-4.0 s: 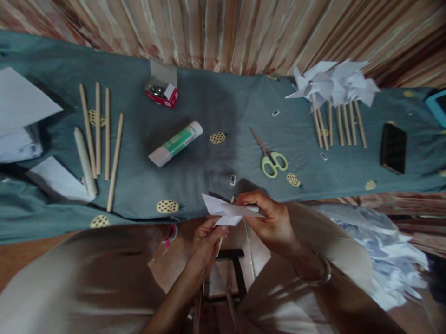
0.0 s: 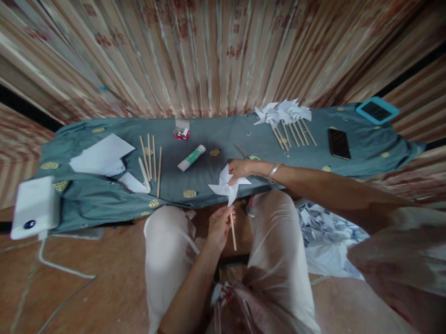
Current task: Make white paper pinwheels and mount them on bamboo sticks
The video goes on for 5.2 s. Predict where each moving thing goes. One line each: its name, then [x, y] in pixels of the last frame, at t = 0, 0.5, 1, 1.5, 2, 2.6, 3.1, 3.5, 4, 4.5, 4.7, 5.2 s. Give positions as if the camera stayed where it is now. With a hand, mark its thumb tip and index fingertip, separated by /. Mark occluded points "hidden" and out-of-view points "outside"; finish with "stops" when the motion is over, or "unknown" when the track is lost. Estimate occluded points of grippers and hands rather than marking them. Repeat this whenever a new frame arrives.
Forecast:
white paper pinwheel on a bamboo stick: [230, 187] [228, 188] [227, 189] [226, 189] [227, 187] [226, 186] [221, 153] [230, 145] [230, 142] [228, 140] [228, 141] [224, 138]
left hand: [236, 206]/[232, 208] [231, 207]/[230, 211] [230, 207]/[228, 211] [229, 206]/[228, 210] [227, 204]/[226, 209] [230, 203]/[228, 207] [227, 173]/[225, 177] [235, 162]/[231, 166] [236, 163]/[232, 163] [234, 161]/[229, 162] [234, 162]/[230, 162] [231, 160]/[226, 159]
right hand: [227, 189]/[226, 184] [226, 191]/[226, 186] [226, 191]/[225, 186] [226, 191]/[229, 186] [224, 191]/[226, 185] [224, 183]/[228, 181] [235, 141]/[231, 148] [238, 143]/[239, 147] [238, 142]/[236, 145] [238, 141]/[237, 144] [247, 135]/[245, 140] [236, 142]/[238, 146]

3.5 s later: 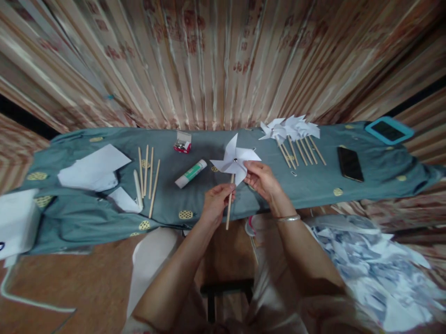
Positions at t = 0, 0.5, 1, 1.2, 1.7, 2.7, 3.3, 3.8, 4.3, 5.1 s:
white paper pinwheel on a bamboo stick: [235, 163] [236, 161] [233, 159] [233, 159] [229, 156] [228, 154] [232, 156] stops
left hand: [239, 184]/[235, 187] [241, 185]/[236, 184] [239, 183]/[233, 181] [239, 184]/[234, 181] [235, 180]/[230, 178] stops
right hand: [244, 163]/[244, 165] [244, 162]/[242, 163] [244, 161]/[242, 162] [254, 155]/[252, 158] [242, 162]/[243, 164] [255, 154]/[254, 165] [251, 156]/[252, 161] [245, 161]/[246, 168] [240, 165]/[242, 173] [231, 171]/[233, 179]

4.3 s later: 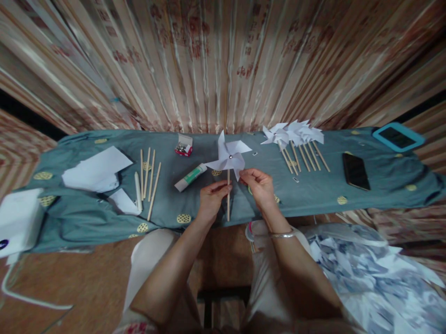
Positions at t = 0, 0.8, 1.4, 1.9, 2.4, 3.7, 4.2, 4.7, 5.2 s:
right hand: [239, 171]/[241, 178] [229, 177]/[232, 184] [250, 160]/[250, 164] [246, 165]/[248, 170] [239, 170]/[243, 179] [230, 177]/[235, 187] [256, 159]/[256, 163] [249, 164]/[249, 170] [244, 169]/[246, 177]

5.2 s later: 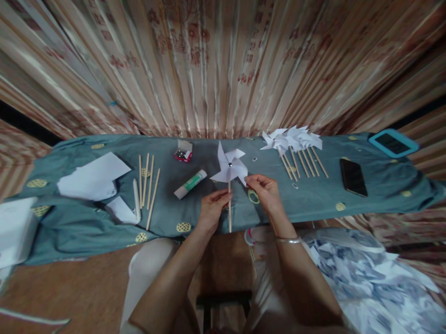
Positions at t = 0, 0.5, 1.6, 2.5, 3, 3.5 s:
white paper pinwheel on a bamboo stick: [230, 169] [229, 168] [221, 164] [263, 143] [270, 141] [269, 143]
left hand: [238, 195]/[232, 191] [236, 194]/[231, 191] [231, 190]/[225, 186] [227, 187]/[223, 183] stops
right hand: [245, 178]/[247, 185] [239, 183]/[242, 189] [223, 200]/[230, 207] [263, 176]/[268, 184] [277, 168]/[281, 171] [275, 167]/[285, 166]

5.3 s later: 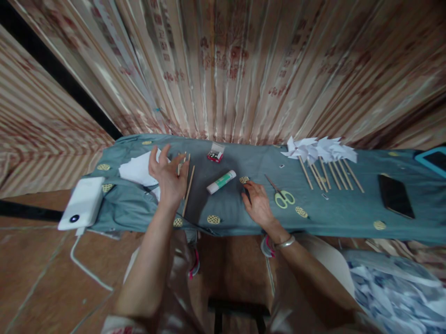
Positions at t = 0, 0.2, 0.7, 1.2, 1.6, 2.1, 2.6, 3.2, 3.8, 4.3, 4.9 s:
square sheet of white paper: [146, 163] [152, 162] [156, 161] [240, 183] [254, 208] [252, 205] [249, 202] stops
left hand: [189, 162]/[188, 162] [184, 168]/[181, 169] [182, 170]/[176, 155] [232, 185]/[227, 173] [247, 206]/[246, 195] [243, 208]/[252, 200] [243, 209]/[249, 199] [250, 227]/[253, 208] [251, 229]/[252, 207] [249, 227]/[251, 207] [233, 226]/[239, 209]
right hand: [243, 193]/[241, 185] [243, 193]/[241, 185] [243, 193]/[240, 185] [258, 186]/[256, 174] [265, 211]/[261, 190] [261, 210]/[259, 212] [255, 202]/[256, 203] [257, 199]/[257, 202] [256, 198]/[257, 202] [253, 202]/[256, 197] [266, 204]/[267, 196]

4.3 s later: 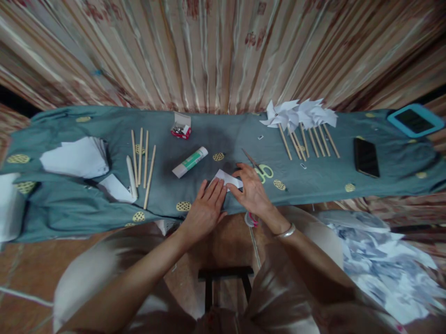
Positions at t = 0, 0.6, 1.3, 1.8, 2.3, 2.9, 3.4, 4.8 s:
left hand: [225, 210]/[226, 188] [207, 211]/[212, 192] [204, 207]/[205, 193] [217, 188]/[206, 168] [210, 183]/[205, 155] [217, 195]/[220, 196] [214, 191]/[216, 193] [211, 193]/[217, 190]
right hand: [226, 183]/[231, 177] [242, 183]/[243, 173] [230, 183]/[229, 177] [234, 184]/[227, 184] [235, 191]/[227, 190] [241, 196]/[234, 196] [237, 189]/[236, 193] [236, 184]/[236, 181]

